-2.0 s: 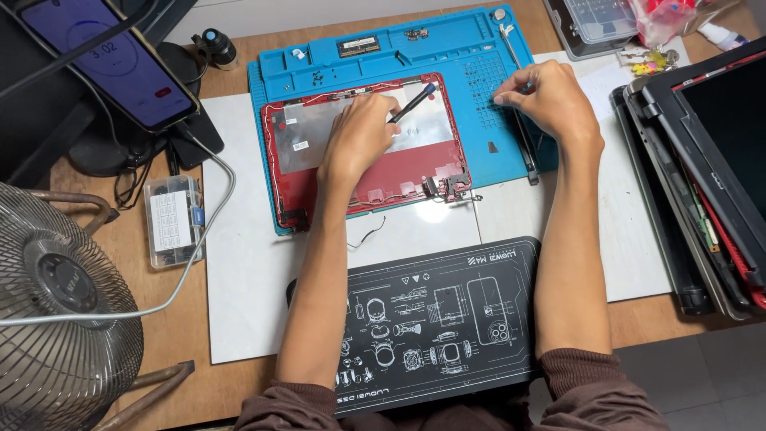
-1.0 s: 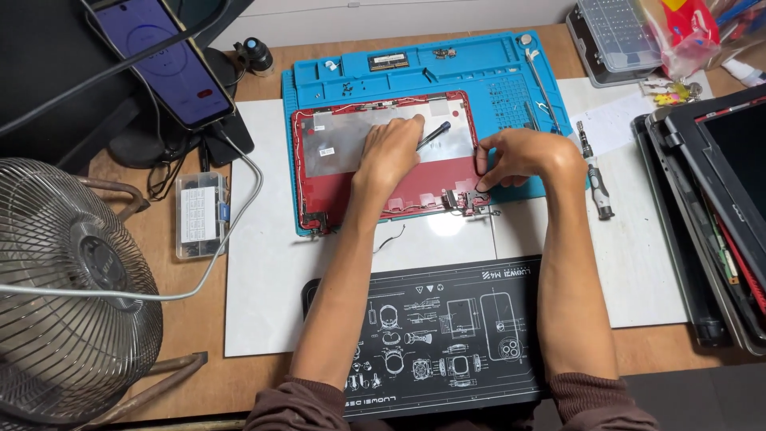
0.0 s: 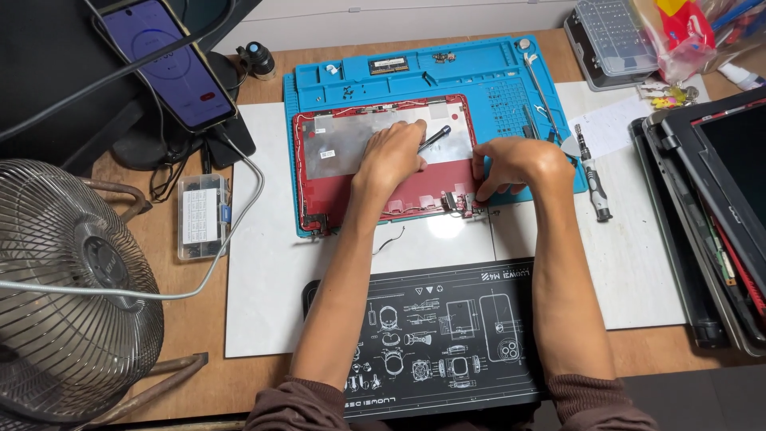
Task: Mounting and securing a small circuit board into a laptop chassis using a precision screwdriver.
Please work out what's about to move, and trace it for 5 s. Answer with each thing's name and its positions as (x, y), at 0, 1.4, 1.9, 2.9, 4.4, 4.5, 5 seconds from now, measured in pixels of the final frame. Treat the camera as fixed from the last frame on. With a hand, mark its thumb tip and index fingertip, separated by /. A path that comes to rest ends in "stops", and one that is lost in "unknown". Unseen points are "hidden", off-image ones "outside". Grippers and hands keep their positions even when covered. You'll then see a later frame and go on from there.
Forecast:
thin black screwdriver with blue cap: (423, 146) (433, 139) (393, 166) stops
black metal laptop hinge bracket: (476, 205) (479, 206) (478, 205) (477, 204) (505, 123) (500, 119) (488, 113)
left hand: (420, 164)/(422, 144) (433, 167)/(432, 143) (481, 231)/(467, 211) (460, 229)/(456, 188) (504, 148)/(496, 136) (515, 157)/(502, 114) (488, 115)/(473, 120)
right hand: (484, 212)/(476, 173) (482, 212)/(479, 196) (481, 208)/(479, 183) (512, 152)/(526, 145) (520, 111)/(517, 126) (514, 101)/(518, 117) (500, 97)/(514, 115)

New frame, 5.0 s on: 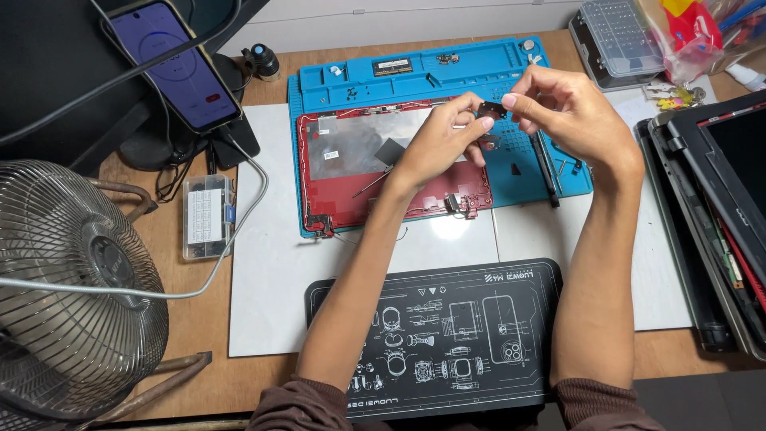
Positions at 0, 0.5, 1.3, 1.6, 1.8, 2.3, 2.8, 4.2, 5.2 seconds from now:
black metal laptop hinge bracket: (491, 115) (489, 114) (497, 116) (492, 110) (486, 106) (416, 111) (346, 139) (378, 153) (392, 163)
gray and silver precision driver: (598, 182) (598, 182) (598, 182) (599, 180) (601, 172) (581, 121) (443, 142) (427, 197) (420, 206)
left hand: (491, 118)/(476, 122) (492, 115)/(474, 128) (496, 122)/(494, 127) (488, 110)/(488, 118) (481, 104)/(481, 115) (410, 111)/(408, 127) (337, 140)/(355, 130) (367, 154)/(378, 154) (383, 163)/(391, 167)
right hand: (503, 99)/(517, 117) (542, 80)/(540, 101) (603, 149)/(597, 141) (590, 167)/(595, 147) (594, 163)/(596, 147) (570, 107)/(571, 93) (443, 160)/(442, 128) (435, 208)/(432, 197) (430, 208)/(421, 234)

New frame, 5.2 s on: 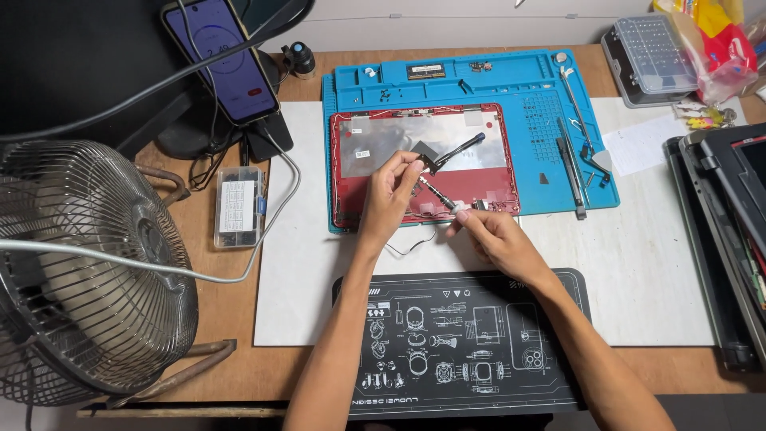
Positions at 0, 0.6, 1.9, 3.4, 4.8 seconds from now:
right hand: (462, 212)/(450, 237) (458, 224)/(464, 220) (452, 221)/(446, 214) (458, 219)/(467, 212) (443, 231)/(454, 224)

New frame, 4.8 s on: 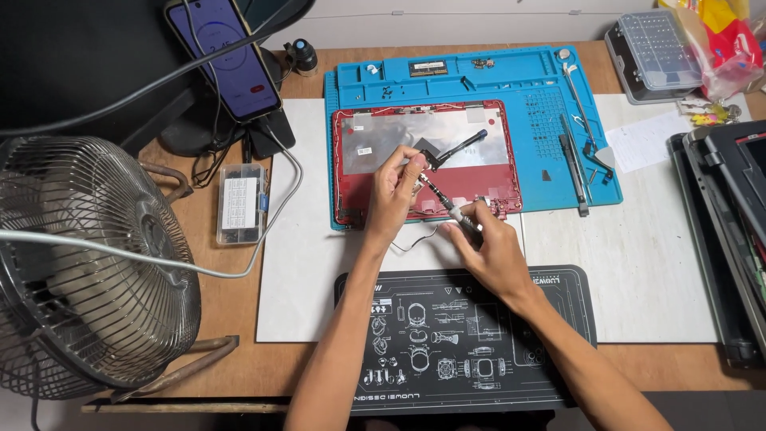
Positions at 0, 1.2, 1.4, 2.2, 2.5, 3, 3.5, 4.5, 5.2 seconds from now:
black metal laptop hinge bracket: (429, 162) (440, 169) (440, 168) (441, 166) (441, 167) (443, 167) (444, 168) (477, 196) (487, 192)
gray and silver precision driver: (455, 212) (460, 220) (459, 216) (462, 213) (461, 216) (463, 219) (464, 217) (528, 196) (525, 204)
left hand: (421, 156)/(428, 167) (429, 163)/(436, 172) (431, 161)/(436, 171) (428, 162)/(434, 172) (429, 159)/(434, 174) (432, 161)/(438, 172) (431, 163)/(435, 173) (481, 195)/(487, 192) (474, 193)/(471, 197)
right hand: (444, 230)/(455, 223) (471, 213)/(462, 247) (466, 214)/(454, 243) (461, 223)/(465, 225) (462, 221)/(457, 239) (471, 211)/(461, 247) (455, 226)/(458, 235) (478, 204)/(503, 188) (498, 196)/(505, 200)

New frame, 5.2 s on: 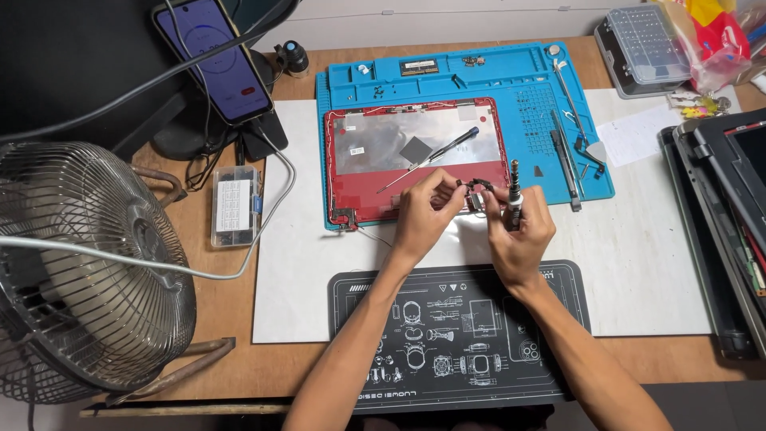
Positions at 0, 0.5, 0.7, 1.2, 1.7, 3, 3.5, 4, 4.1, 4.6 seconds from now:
black metal laptop hinge bracket: (476, 188) (467, 185) (475, 187) (476, 190) (422, 151) (435, 162) (431, 165) stops
gray and silver precision driver: (515, 199) (497, 209) (523, 189) (522, 175) (485, 194) (455, 211) (457, 210) (451, 212) stops
left hand: (464, 189)/(461, 193) (460, 187)/(461, 190) (465, 189)/(468, 188) (460, 195)/(468, 187) (417, 161)/(422, 158) (422, 165)/(430, 171) (420, 164)/(425, 171) (423, 163)/(426, 176) (422, 162)/(425, 177) (423, 161)/(418, 180)
right hand: (488, 191)/(495, 195) (473, 197)/(481, 199) (481, 190)/(485, 186) (485, 188)/(487, 187) (471, 196)/(482, 185) (463, 211)/(447, 232) (451, 222)/(446, 216) (444, 220)/(436, 227) (449, 220)/(436, 228) (457, 217)/(439, 229)

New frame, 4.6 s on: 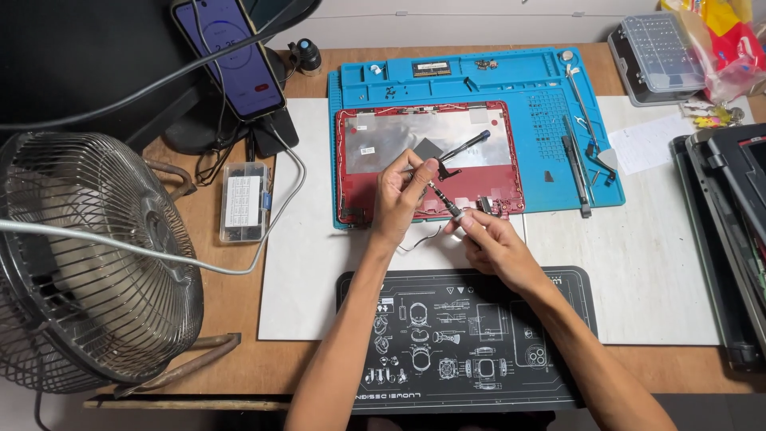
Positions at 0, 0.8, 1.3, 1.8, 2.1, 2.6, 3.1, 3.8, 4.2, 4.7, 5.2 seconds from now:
black metal laptop hinge bracket: (443, 171) (441, 170) (443, 169) (442, 171) (444, 169) (448, 172) (448, 173) (446, 167) (434, 160) (481, 199) (471, 205)
gray and silver precision driver: (461, 217) (461, 213) (461, 214) (464, 214) (461, 213) (463, 217) (465, 218) (466, 212) (496, 210) (527, 200) (494, 222)
left hand: (436, 162)/(430, 181) (431, 162)/(427, 181) (437, 162)/(430, 177) (435, 163)/(430, 177) (436, 163)/(429, 177) (439, 164)/(432, 178) (438, 164)/(432, 179) (436, 162)/(433, 177) (427, 158)/(432, 169) (479, 207)/(478, 202) (478, 200)/(475, 196)
right hand: (467, 218)/(449, 230) (456, 219)/(455, 212) (465, 216)/(446, 231) (461, 226)/(460, 215) (456, 222)/(448, 232) (461, 222)/(456, 245) (463, 226)/(468, 244) (458, 224)/(472, 213) (480, 215)/(487, 212) (489, 199)/(488, 197) (489, 212)/(486, 209)

